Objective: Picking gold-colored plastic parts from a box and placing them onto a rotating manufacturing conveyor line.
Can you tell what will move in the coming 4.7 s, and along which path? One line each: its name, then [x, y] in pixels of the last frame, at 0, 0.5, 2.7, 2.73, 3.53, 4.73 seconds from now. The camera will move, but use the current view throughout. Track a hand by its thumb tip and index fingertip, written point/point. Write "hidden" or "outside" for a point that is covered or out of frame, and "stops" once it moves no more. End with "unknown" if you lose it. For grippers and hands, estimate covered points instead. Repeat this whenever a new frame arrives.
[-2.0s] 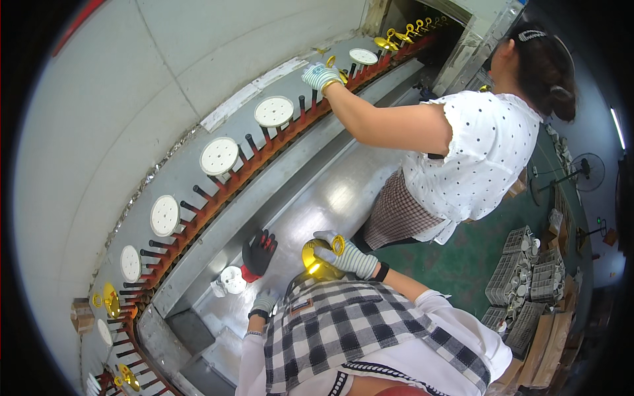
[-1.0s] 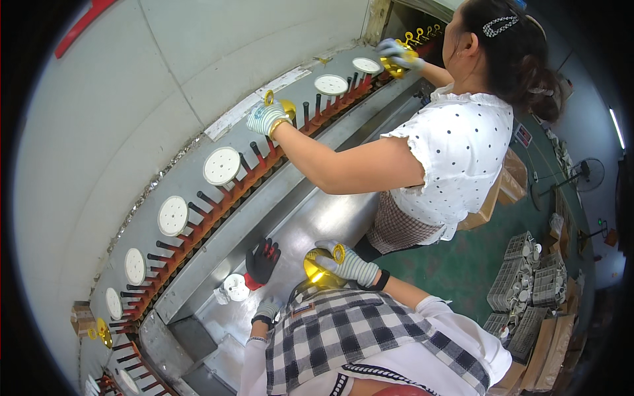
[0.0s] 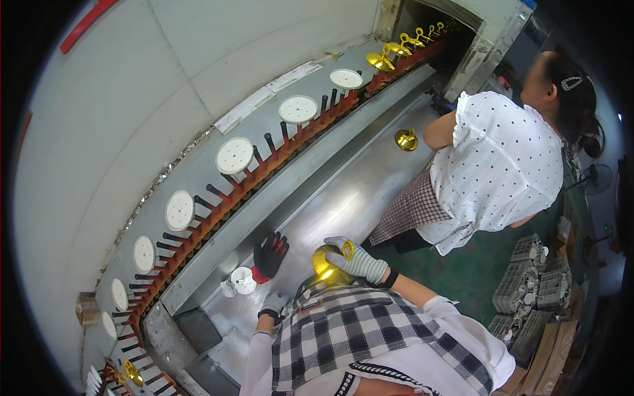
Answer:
gold dome part with ring hook: [331, 263] [330, 263] [240, 352] [239, 354] outside outside
left hand: [288, 296]/[279, 293] [288, 298]/[279, 294] [280, 324]/[274, 320] [280, 327]/[274, 322] [293, 332]/[291, 326] [270, 350]/[270, 343]
right hand: [330, 257]/[328, 242] [329, 257]/[327, 243] [300, 297]/[299, 289] [298, 299]/[297, 290] [293, 347]/[290, 339] [275, 342]/[272, 330]

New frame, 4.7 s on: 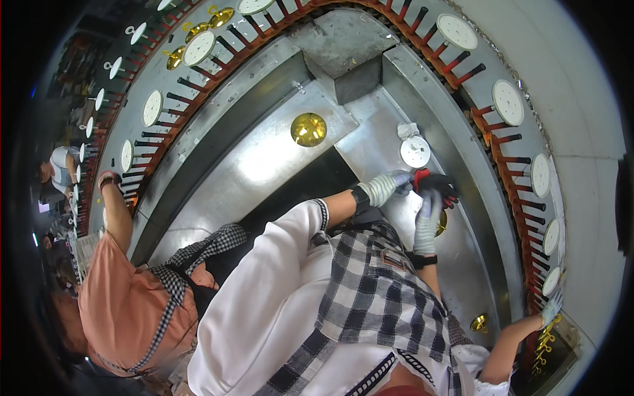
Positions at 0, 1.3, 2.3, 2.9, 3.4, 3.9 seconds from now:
gold dome part with ring hook: [308, 130] [343, 131] [407, 148] [416, 155] [416, 160] [406, 158]
gray striped work glove: [382, 187] [404, 197] [396, 197] [397, 197] [399, 200] [393, 200]
left hand: [407, 177]/[413, 177] [336, 123]/[335, 122] [402, 164]/[398, 119] [412, 166]/[407, 126] [399, 168]/[406, 133] [398, 154]/[395, 134]
right hand: [426, 197]/[433, 189] [419, 181]/[420, 172] [425, 175]/[417, 157] [425, 179]/[420, 168] [432, 181]/[426, 169] [424, 176]/[416, 169]

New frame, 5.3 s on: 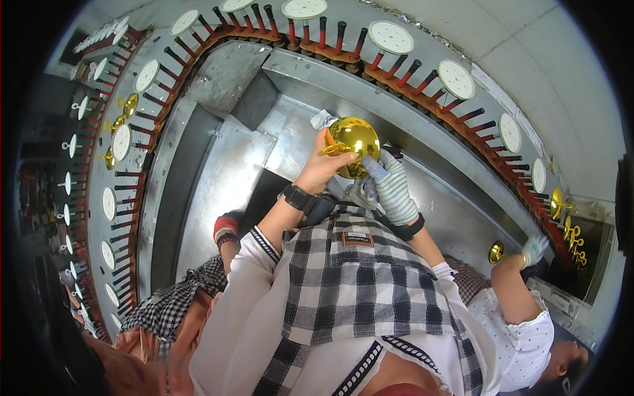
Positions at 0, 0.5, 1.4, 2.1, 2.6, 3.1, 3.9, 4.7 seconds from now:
gold dome part with ring hook: [352, 147] [390, 161] hidden hidden hidden hidden hidden hidden
black and red work glove: [392, 152] [392, 152] [392, 152] [392, 152] [392, 152] [392, 152] [384, 168] [367, 163]
gray striped work glove: [361, 193] [380, 203] [372, 223] [350, 215] [351, 227] [357, 221] [363, 227] [346, 221]
left hand: [356, 157]/[339, 129] [370, 165]/[372, 149] [234, 109]/[239, 98] [333, 160]/[340, 157] [327, 164]/[336, 160] [333, 143]/[336, 144] [357, 154]/[357, 158] [341, 153]/[345, 156]
right hand: [367, 158]/[363, 160] [412, 168]/[398, 160] [393, 201]/[385, 195] [374, 201]/[367, 192] [377, 215]/[371, 204] [384, 212]/[377, 204] [393, 229]/[390, 217] [374, 221]/[369, 213]

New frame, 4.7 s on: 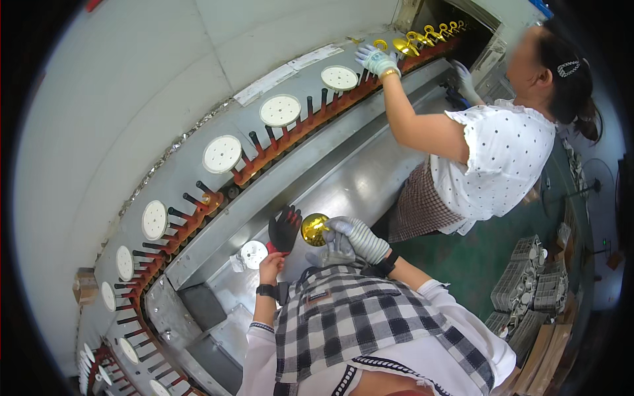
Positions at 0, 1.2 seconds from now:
black and red work glove: [283, 231] [317, 229]
gray striped work glove: [334, 249] [373, 224]
left hand: [279, 257]/[282, 253] [315, 241]/[320, 244]
right hand: [333, 224]/[327, 229] [365, 196]/[358, 202]

